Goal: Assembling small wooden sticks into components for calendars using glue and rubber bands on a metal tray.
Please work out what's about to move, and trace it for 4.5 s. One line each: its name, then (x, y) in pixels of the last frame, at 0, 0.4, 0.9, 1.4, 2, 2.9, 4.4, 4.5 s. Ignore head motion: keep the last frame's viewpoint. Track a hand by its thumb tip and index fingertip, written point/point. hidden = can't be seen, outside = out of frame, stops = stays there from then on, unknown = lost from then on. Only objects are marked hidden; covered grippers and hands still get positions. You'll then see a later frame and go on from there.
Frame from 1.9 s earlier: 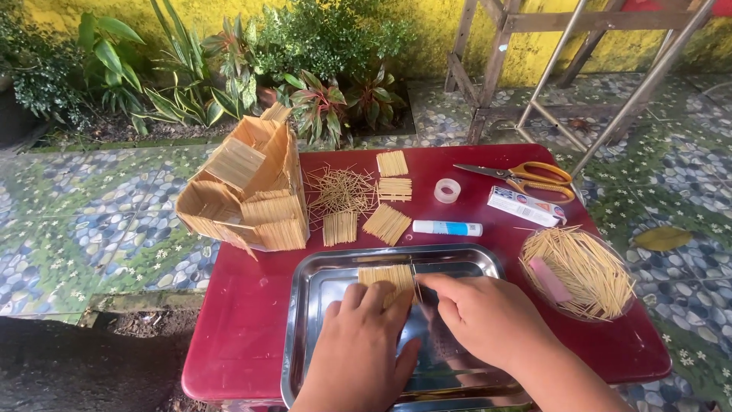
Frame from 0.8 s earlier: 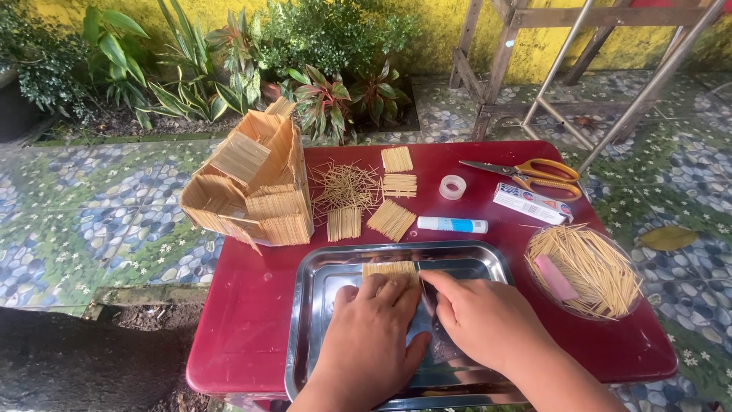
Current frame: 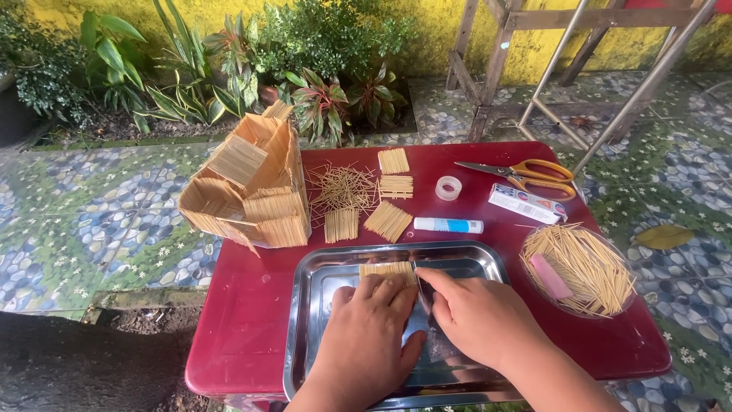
stainless steel tray: (404, 327) (404, 327) (404, 327) (437, 253) (410, 319) stops
wide panel of wooden sticks: (387, 274) (387, 274) (387, 274) (401, 210) (386, 279) stops
small clear plastic bag: (444, 342) (446, 340) (518, 299) (567, 229) (533, 311) (588, 296) (480, 362) (514, 308)
left hand: (425, 334)/(413, 285) (412, 329)/(401, 295) (300, 298)/(293, 297) (272, 239)/(289, 240) (284, 314)/(286, 327) (361, 296)/(365, 303) (391, 291)/(399, 301) (383, 281)/(391, 298)
right hand: (441, 296)/(420, 268) (444, 295)/(418, 265) (532, 260)/(536, 288) (559, 195)/(542, 217) (504, 275)/(513, 304) (573, 264)/(579, 267) (435, 304)/(434, 306) (493, 256)/(477, 258)

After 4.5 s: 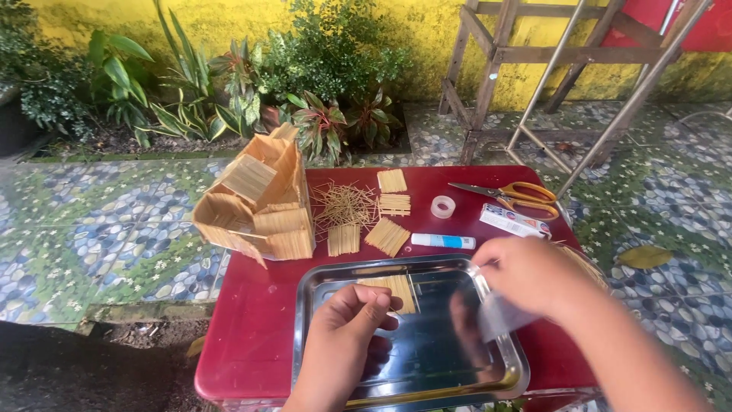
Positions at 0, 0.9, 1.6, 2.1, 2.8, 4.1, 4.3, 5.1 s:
small clear plastic bag: (503, 316) (549, 282) (531, 294) hidden hidden hidden hidden hidden
small pink bar: (536, 287) (536, 287) (536, 287) (535, 284) (430, 318) (429, 325) (454, 286) (426, 308)
single thin wooden stick: hidden (372, 317) (390, 300) (383, 298) hidden (413, 314) (408, 318) (385, 337)
left hand: (385, 290)/(392, 306) (369, 286)/(381, 290) (398, 308)/(401, 310) (389, 306)/(390, 304) (408, 325)/(409, 322) (405, 324)/(410, 334) (402, 329)/(404, 334) (392, 306)/(396, 317)
right hand: (484, 269)/(470, 270) (530, 247)/(542, 263) (530, 258)/(526, 255) (522, 266)/(532, 271) (419, 335)/(421, 323) (413, 334)/(422, 330) (440, 291)/(446, 290) (422, 315)/(428, 318)

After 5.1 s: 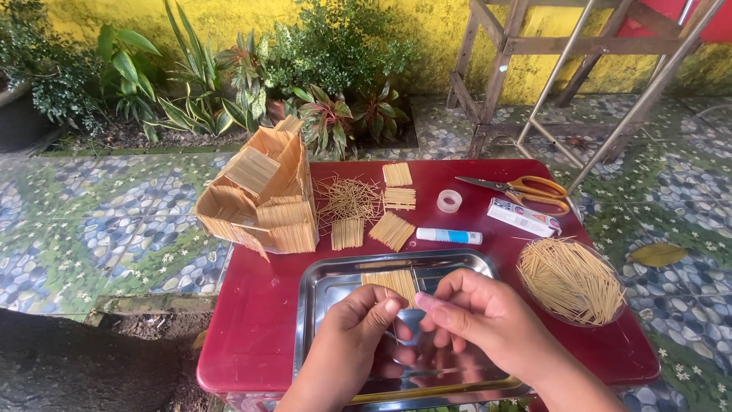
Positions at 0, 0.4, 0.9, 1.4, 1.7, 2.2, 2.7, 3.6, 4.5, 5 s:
small pink bar: (432, 303) (437, 318) (442, 293) (443, 295) (455, 289) (459, 331) (451, 334) (450, 335) (448, 336) (459, 334)
single thin wooden stick: (390, 332) (401, 328) (414, 322) (413, 326) (411, 322) (410, 321) (416, 325) (416, 324) (415, 324) (416, 309)
left hand: (398, 300)/(401, 312) (420, 334)/(416, 336) (418, 337)/(418, 342) (418, 332)/(422, 340) (412, 325)/(419, 337) (415, 320)/(425, 324) (422, 330)/(418, 333) (426, 336)/(413, 346) (416, 323)/(418, 338) (407, 307)/(421, 323)
right hand: (427, 310)/(434, 314) (426, 323)/(432, 323) (430, 296)/(439, 307) (437, 297)/(448, 305) (447, 278)/(454, 289) (419, 368)/(415, 281) (418, 365)/(411, 294) (418, 361)/(410, 294) (416, 364)/(409, 296) (422, 316)/(429, 319)

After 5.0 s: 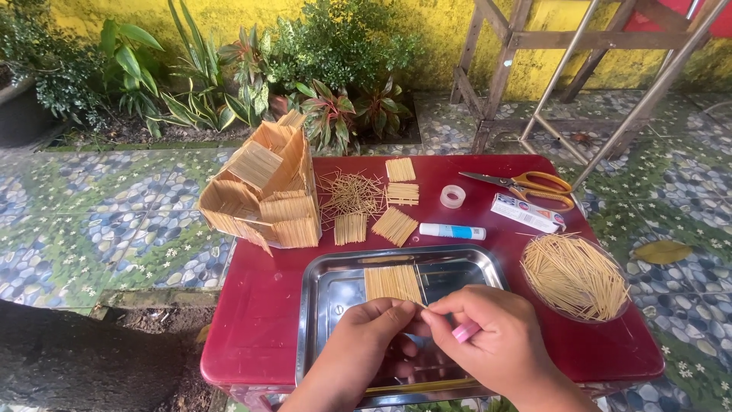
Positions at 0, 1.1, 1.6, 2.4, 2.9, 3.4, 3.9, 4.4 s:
small pink bar: (465, 331) (437, 306) (437, 311) (436, 312) (436, 311) (437, 310) (437, 310) (436, 316)
left hand: (412, 304)/(426, 319) (401, 296)/(413, 276) (401, 301)/(410, 293) (402, 303)/(405, 298) stops
right hand: (427, 312)/(435, 316) (439, 292)/(436, 298) (441, 306)/(444, 309) (444, 307)/(448, 313) (441, 308)/(446, 312) (439, 309)/(440, 308) (441, 306)/(439, 307) (439, 313)/(443, 315)

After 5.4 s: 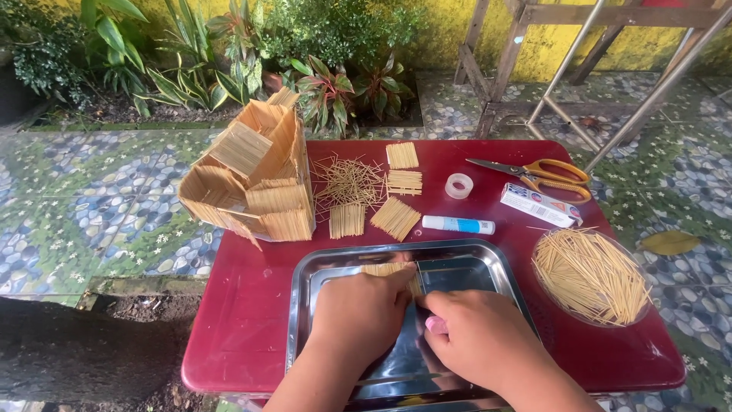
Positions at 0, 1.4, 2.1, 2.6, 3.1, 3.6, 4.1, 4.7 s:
left hand: (397, 289)/(410, 273) (395, 297)/(408, 264) (392, 307)/(408, 266) stops
right hand: (438, 322)/(445, 327) (429, 314)/(422, 285) (428, 328)/(424, 305) (435, 328)/(430, 309) stops

